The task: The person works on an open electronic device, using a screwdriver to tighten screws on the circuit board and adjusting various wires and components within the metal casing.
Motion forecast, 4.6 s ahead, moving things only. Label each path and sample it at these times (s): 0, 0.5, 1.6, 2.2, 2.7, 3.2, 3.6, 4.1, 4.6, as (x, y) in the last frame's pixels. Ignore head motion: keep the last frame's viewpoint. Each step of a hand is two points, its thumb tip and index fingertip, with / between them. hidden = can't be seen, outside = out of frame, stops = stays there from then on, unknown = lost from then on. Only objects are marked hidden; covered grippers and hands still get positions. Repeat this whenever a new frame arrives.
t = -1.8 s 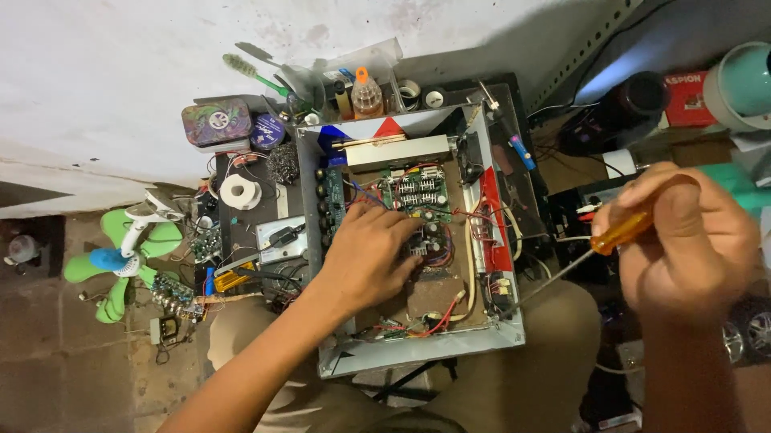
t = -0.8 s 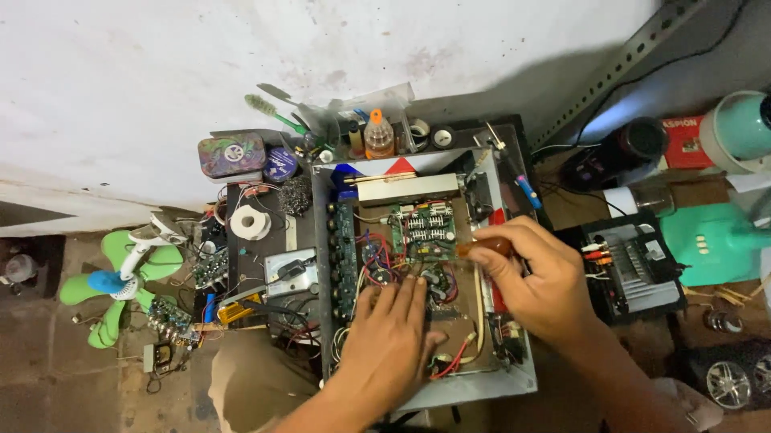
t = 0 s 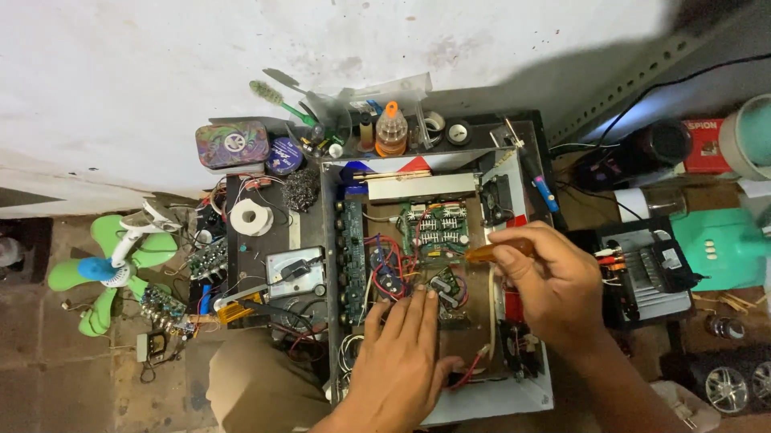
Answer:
orange-handled screwdriver: (477, 255) (465, 275) (464, 271) (453, 276) (442, 279) hidden hidden hidden hidden
right hand: (504, 248)/(493, 239) (465, 280)/(459, 262) (460, 280)/(459, 258) (441, 284)/(453, 262) (421, 282)/(454, 291) (405, 272)/(440, 278) (421, 262)/(447, 269) (438, 270)/(431, 275) (412, 257)/(411, 277)

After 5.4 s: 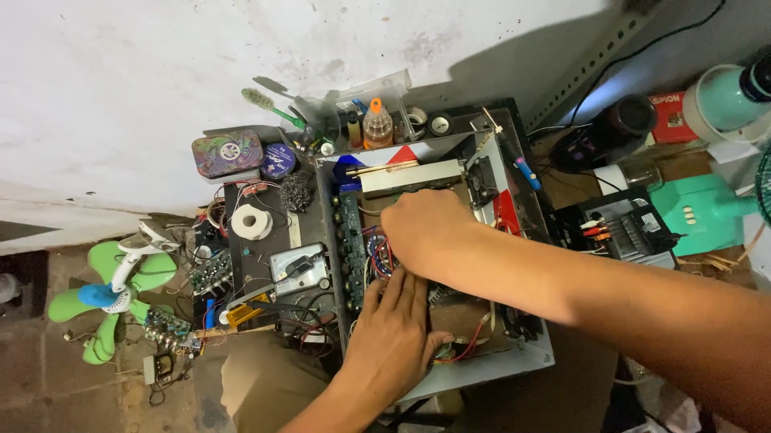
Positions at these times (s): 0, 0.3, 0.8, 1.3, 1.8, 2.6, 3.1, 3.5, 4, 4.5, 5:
orange-handled screwdriver: hidden hidden hidden hidden hidden hidden hidden (375, 96) (326, 113) hidden hidden
left hand: (454, 334)/(421, 272) (451, 334)/(419, 274) (452, 335)/(417, 278) (451, 335)/(420, 274) (452, 334)/(418, 273) (450, 335)/(417, 273) (454, 337)/(422, 276) (449, 330)/(428, 273) (453, 332)/(427, 281) (450, 332)/(430, 288) (450, 330)/(425, 271)
right hand: (415, 228)/(412, 241) (409, 230)/(408, 247) (410, 251)/(420, 255) (409, 239)/(414, 254) (410, 239)/(411, 252) (400, 236)/(398, 244) (464, 214)/(459, 216) (389, 98)/(388, 101) (351, 109)/(344, 89) (362, 108)/(368, 117) (499, 98)/(489, 92)

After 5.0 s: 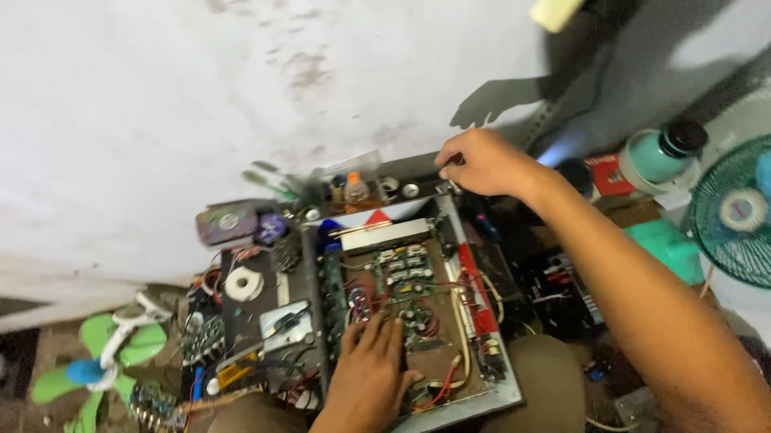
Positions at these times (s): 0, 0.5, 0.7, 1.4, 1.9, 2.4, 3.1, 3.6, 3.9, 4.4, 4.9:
orange-handled screwdriver: hidden hidden hidden hidden (350, 149) hidden hidden (321, 207) stops
dark purple-handled screwdriver: hidden hidden hidden hidden hidden hidden (288, 175) (376, 199) (429, 248) (406, 284) (404, 285)
left hand: (425, 376)/(399, 320) (422, 372)/(395, 322) (422, 373)/(395, 324) (414, 346)/(404, 320) (414, 345)/(407, 322) (427, 374)/(403, 321) stops
right hand: (445, 170)/(439, 166) (397, 199)/(406, 197) (378, 204)/(384, 204) (360, 207)/(384, 196) (359, 136)/(366, 138) (340, 186)/(337, 197) (293, 172)/(291, 171) (385, 193)/(377, 190) (432, 256)/(419, 240) (412, 295)/(405, 285) (408, 295)/(403, 283)

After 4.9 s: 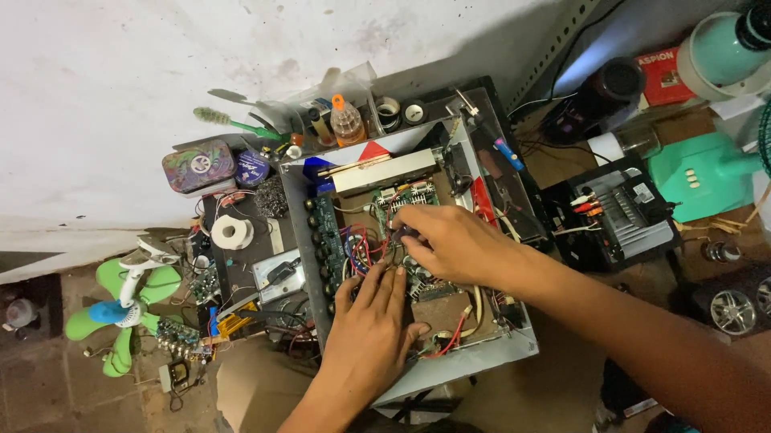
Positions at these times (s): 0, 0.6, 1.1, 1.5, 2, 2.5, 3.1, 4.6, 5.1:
right hand: (406, 243)/(398, 230) (394, 240)/(396, 246) (382, 241)/(382, 244) (379, 247)/(387, 253) (374, 244)/(383, 250) (378, 243)/(383, 243) (381, 244)/(381, 242) (385, 232)/(386, 234) (378, 231)/(374, 239)

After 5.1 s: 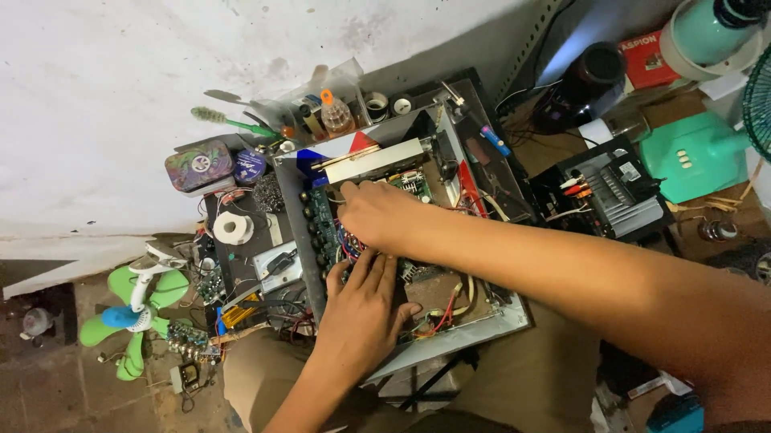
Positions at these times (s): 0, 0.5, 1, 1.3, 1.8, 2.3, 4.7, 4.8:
left hand: (417, 306)/(391, 254) (416, 306)/(391, 255) (416, 308)/(389, 254) (415, 308)/(390, 257) (416, 307)/(390, 256) (413, 307)/(390, 255) (416, 305)/(401, 282) (419, 307)/(404, 278)
right hand: (369, 216)/(366, 225) (365, 221)/(370, 219) (363, 224)/(369, 222) (364, 225)/(369, 224) (370, 229)/(371, 226) (375, 222)/(372, 223) (378, 227)/(379, 222) (378, 228)/(378, 224)

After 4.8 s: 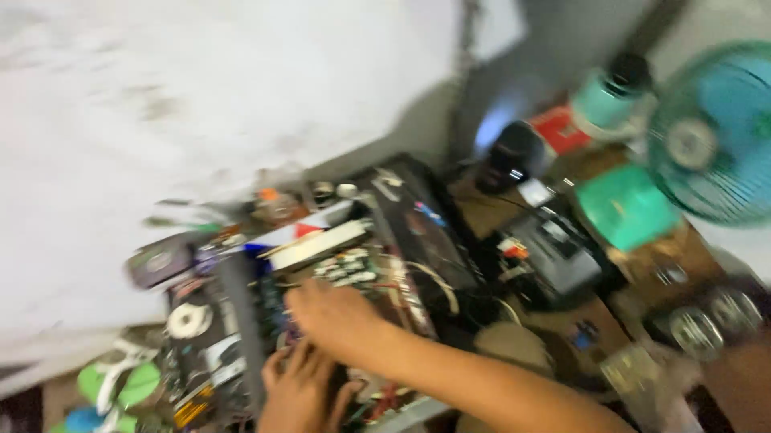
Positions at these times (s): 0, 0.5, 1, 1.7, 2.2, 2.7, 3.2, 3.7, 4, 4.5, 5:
left hand: (358, 385)/(342, 356) (336, 342)/(340, 336) (326, 335)/(329, 333) (335, 390)/(305, 346) stops
right hand: (305, 312)/(304, 308) (296, 322)/(306, 316) (290, 311)/(306, 302) (277, 313)/(275, 291) (276, 307)/(279, 286) (285, 309)/(287, 292) (292, 307)/(289, 293) (290, 310)/(286, 294) (285, 308)/(292, 294) stops

